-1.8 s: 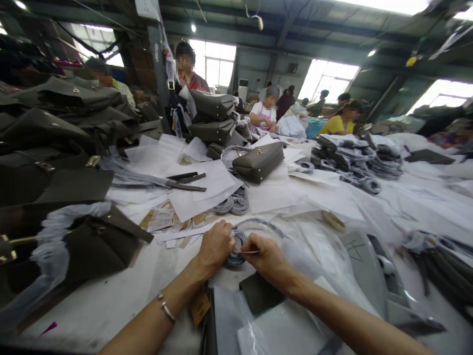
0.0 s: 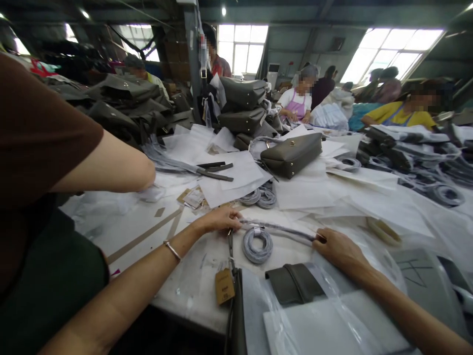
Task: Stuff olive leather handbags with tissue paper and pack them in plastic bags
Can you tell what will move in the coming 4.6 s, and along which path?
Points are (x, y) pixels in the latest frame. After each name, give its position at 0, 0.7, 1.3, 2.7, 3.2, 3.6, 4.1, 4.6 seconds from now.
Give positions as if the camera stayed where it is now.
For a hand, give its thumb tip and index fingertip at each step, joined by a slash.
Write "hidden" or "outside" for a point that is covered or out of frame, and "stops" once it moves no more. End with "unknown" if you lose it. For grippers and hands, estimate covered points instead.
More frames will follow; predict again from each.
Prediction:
olive handbag wrapped in tissue and plastic: (299, 311) (288, 315) (290, 314) (291, 316) (295, 314) (293, 318) (298, 315) (301, 314)
brown paper strip: (320, 238) (280, 236) (243, 234) (249, 239) (243, 261) (242, 260) (283, 226) (317, 197)
left hand: (242, 227)/(243, 226) (244, 238)/(240, 223) (240, 252)/(240, 234) (239, 258)/(239, 237) (240, 262)/(237, 238) (234, 251)/(235, 238) (246, 244)/(247, 234) (238, 255)/(244, 245)

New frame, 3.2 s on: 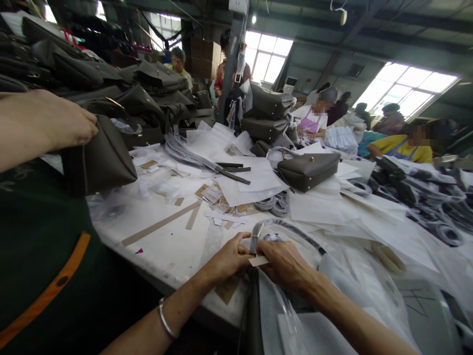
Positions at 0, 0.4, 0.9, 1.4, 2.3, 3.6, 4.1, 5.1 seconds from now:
brown paper strip: (259, 260) (259, 259) (300, 234) (333, 213) (273, 237) (307, 242) (297, 255) (286, 246)
left hand: (260, 261)/(253, 238) (253, 249)/(251, 237) (263, 245)/(263, 236) (255, 254)/(260, 246) (255, 237)/(261, 224) (264, 232)/(266, 226) (263, 232)/(266, 228) (279, 216)/(271, 229)
right hand: (260, 260)/(259, 257) (265, 262)/(261, 259) (279, 230)/(274, 218) (314, 216)/(315, 218) (277, 242)/(273, 236) (295, 242)/(290, 237) (290, 247)/(287, 252) (286, 233)/(277, 232)

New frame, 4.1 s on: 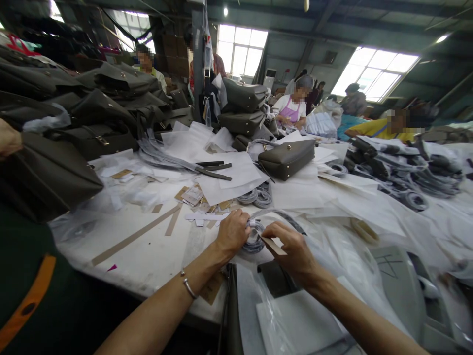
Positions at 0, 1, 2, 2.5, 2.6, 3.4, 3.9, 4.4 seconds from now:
coiled wrapped shoulder strap: (252, 237) (254, 236) (259, 236) (265, 237) (266, 238) (267, 237) (260, 242) (262, 239)
brown paper strip: (273, 246) (264, 238) hidden hidden hidden hidden hidden hidden
left hand: (246, 227)/(248, 222) (257, 209)/(252, 223) (263, 227)/(260, 224) unknown
right hand: (266, 238)/(264, 244) (263, 225)/(255, 226) (259, 223)/(268, 221) (266, 230)/(268, 225) (266, 231)/(267, 225) (270, 228)/(265, 231) (271, 232)/(262, 234) (298, 255)/(291, 230)

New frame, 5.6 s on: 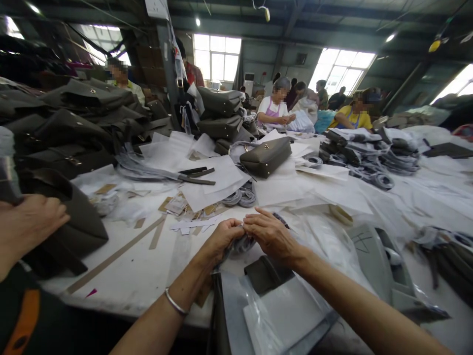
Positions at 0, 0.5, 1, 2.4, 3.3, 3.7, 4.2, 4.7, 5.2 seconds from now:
olive handbag wrapped in tissue and plastic: (272, 299) (273, 301) (272, 292) (272, 299) (271, 303) (268, 307) (269, 305) (269, 300) (378, 284)
coiled wrapped shoulder strap: (242, 241) (239, 236) (241, 234) (242, 236) (239, 238) (231, 241) (229, 243) (229, 232) (310, 179)
left hand: (249, 232)/(245, 229) (244, 228)/(241, 227) (242, 226)/(240, 223) (245, 234)/(244, 230) (237, 222)/(234, 226) (233, 221)/(228, 225) (231, 227)/(226, 220) (228, 221)/(227, 217) (312, 171)/(303, 165)
right hand: (250, 231)/(241, 231) (289, 239)/(282, 235) (416, 281)/(409, 290) (243, 231)/(253, 244) (247, 236)/(259, 240) (235, 233)/(230, 222) (316, 316)/(303, 297) (297, 334)/(279, 313) outside/(464, 319)

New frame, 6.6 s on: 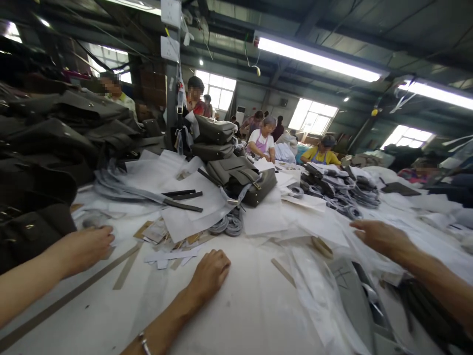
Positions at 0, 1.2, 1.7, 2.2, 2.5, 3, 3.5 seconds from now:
olive handbag with open flap: (233, 176) (233, 205) (178, 197) outside (238, 348) (219, 331) (232, 300)
left hand: (226, 270)/(229, 270) (215, 242)/(206, 214) (164, 216)/(162, 201) (201, 278)/(207, 267) (196, 225)/(199, 229) (191, 249)/(199, 235) outside/(228, 301)
right hand: (350, 227)/(349, 230) (244, 126)/(243, 121) (141, 145)/(144, 140) (221, 190)/(218, 190) (238, 219)/(236, 213) outside/(239, 328) outside/(241, 302)

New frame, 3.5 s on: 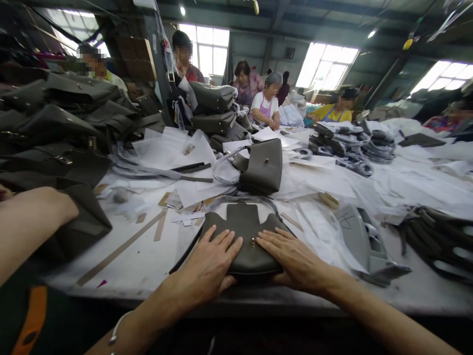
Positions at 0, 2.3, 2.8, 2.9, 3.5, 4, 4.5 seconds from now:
olive handbag with open flap: (248, 242) hidden hidden hidden (246, 247) (238, 263) (244, 259)
olive handbag with gold studs: (262, 166) hidden (260, 133) stops
white tissue paper sheet: (203, 182) (203, 182) (203, 182) (202, 180) (233, 171) (232, 232) (237, 229)

